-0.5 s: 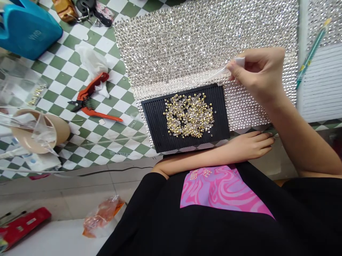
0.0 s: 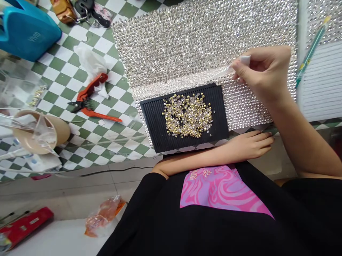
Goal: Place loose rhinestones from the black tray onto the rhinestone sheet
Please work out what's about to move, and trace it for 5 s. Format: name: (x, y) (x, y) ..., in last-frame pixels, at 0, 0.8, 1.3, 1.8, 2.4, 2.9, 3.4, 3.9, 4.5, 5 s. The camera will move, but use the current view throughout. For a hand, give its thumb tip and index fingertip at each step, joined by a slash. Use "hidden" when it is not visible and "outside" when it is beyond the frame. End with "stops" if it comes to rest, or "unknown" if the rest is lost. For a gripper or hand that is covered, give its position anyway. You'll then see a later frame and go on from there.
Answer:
translucent white glue piping cone: (237, 65) (248, 64) (255, 63) (259, 61) (266, 61) (271, 61) (281, 59) (289, 59) (298, 58) (307, 57)
right hand: (229, 64)/(233, 75) (242, 62)/(243, 75) (253, 61)/(250, 74) (254, 60)/(251, 71) (263, 58)/(260, 72) (266, 60)/(264, 72) (274, 57)/(271, 69) (282, 57)/(279, 69) (290, 56)/(286, 68) (302, 56)/(299, 68)

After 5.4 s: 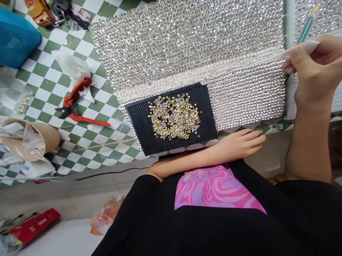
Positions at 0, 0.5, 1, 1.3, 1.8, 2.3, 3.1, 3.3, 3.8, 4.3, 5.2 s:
translucent white glue piping cone: (298, 51) (308, 50) (319, 48) (327, 47) (335, 46) outside (332, 51) (330, 51) (331, 48) (334, 50) (246, 108)
left hand: (255, 147)/(260, 143) (255, 147)/(260, 143) (255, 146)/(260, 143) (256, 146)/(260, 143) (255, 147)/(261, 143) (252, 147)/(259, 143) (253, 146)/(257, 143) (253, 146)/(258, 143) (256, 146)/(257, 143) (256, 146)/(258, 143) (138, 141)/(135, 125)
right hand: (289, 49)/(288, 62) (299, 48)/(309, 58) (312, 47)/(310, 58) (317, 47)/(310, 60) (329, 46)/(320, 56) outside/(341, 40) (308, 54)/(314, 51) (306, 52)/(313, 53) (307, 48)/(314, 51) (307, 51)/(318, 51) (258, 106)/(244, 102)

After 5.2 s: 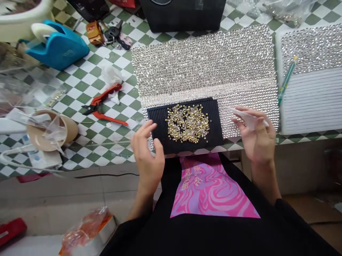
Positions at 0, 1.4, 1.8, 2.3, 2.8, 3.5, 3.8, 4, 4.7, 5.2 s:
translucent white glue piping cone: (249, 119) (173, 152) (169, 144) (185, 128) (187, 128) (192, 129) (187, 130) (187, 127) (152, 96) (151, 98)
left hand: (156, 140)/(157, 125) (183, 153)/(183, 144) (173, 144)/(175, 142) (187, 154)/(179, 136) (186, 141)/(185, 138) (191, 147)/(190, 142) (189, 146)/(184, 141) (187, 141)/(183, 138) (127, 141)/(130, 135) (127, 138)/(128, 133)
right hand: (258, 118)/(247, 115) (183, 158)/(164, 141) (192, 159)/(177, 152) (191, 147)/(184, 143) (188, 148)/(183, 143) (192, 144)/(190, 142) (189, 146)/(188, 139) (189, 142)/(189, 122) (148, 101)/(151, 99) (146, 106)/(155, 104)

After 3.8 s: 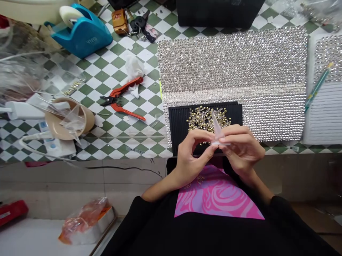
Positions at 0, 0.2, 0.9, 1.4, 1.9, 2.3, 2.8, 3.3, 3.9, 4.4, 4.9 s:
translucent white glue piping cone: (217, 130) (218, 127) (183, 92) (177, 94) (178, 94) (179, 94) (182, 93) (187, 93) (193, 93) (197, 92) (203, 92)
left hand: (217, 147)/(215, 141) (216, 141)/(214, 138) (149, 136)/(152, 130) (148, 133)/(148, 128) (149, 132)/(149, 128) stops
right hand: (216, 147)/(224, 140) (217, 143)/(222, 123) (178, 97)/(179, 95) (172, 102)/(179, 100) (171, 102)/(181, 102) (172, 105)/(185, 101) (174, 104)/(187, 102) (181, 97)/(193, 101) (189, 94)/(202, 101) (194, 94)/(204, 101) (199, 93)/(209, 100)

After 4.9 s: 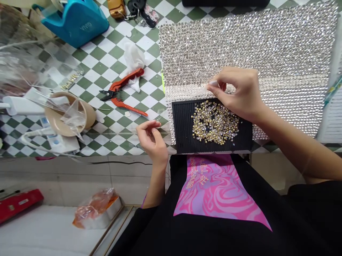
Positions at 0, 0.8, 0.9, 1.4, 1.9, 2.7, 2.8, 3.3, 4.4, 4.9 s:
translucent white glue piping cone: (210, 85) (221, 84) (222, 84) (229, 83) (234, 84) (246, 83) (248, 82) (255, 82) (271, 84) (280, 83)
right hand: (205, 86)/(217, 94) (212, 89)/(227, 95) (214, 88)/(229, 94) (223, 85)/(234, 94) (228, 85)/(240, 94) (240, 84)/(247, 91) (242, 84)/(249, 91) (249, 84)/(255, 91) (267, 82)/(263, 90) (276, 83)/(274, 91)

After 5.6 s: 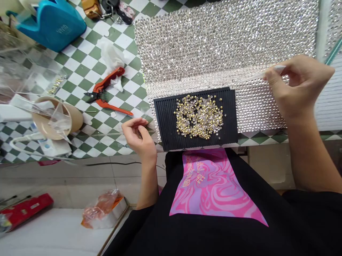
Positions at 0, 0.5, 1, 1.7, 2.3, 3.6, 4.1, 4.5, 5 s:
translucent white glue piping cone: (271, 71) (280, 70) (286, 70) (300, 70) (322, 67) (290, 112) (296, 111) (292, 79) (280, 77)
left hand: (139, 126)/(140, 120) (140, 124)/(141, 121) (141, 122)/(141, 121) (141, 123)/(141, 119) (141, 125)/(140, 120) (298, 122)/(279, 123) (297, 115)/(280, 122) (180, 117)/(183, 109) (136, 123)/(129, 115)
right hand: (264, 71)/(266, 77) (272, 73)/(273, 76) (277, 72)/(279, 73) (289, 73)/(293, 74) (315, 71)/(313, 71) (278, 123)/(288, 110) (283, 119)/(296, 103) (281, 88)/(291, 78) (271, 78)/(276, 76)

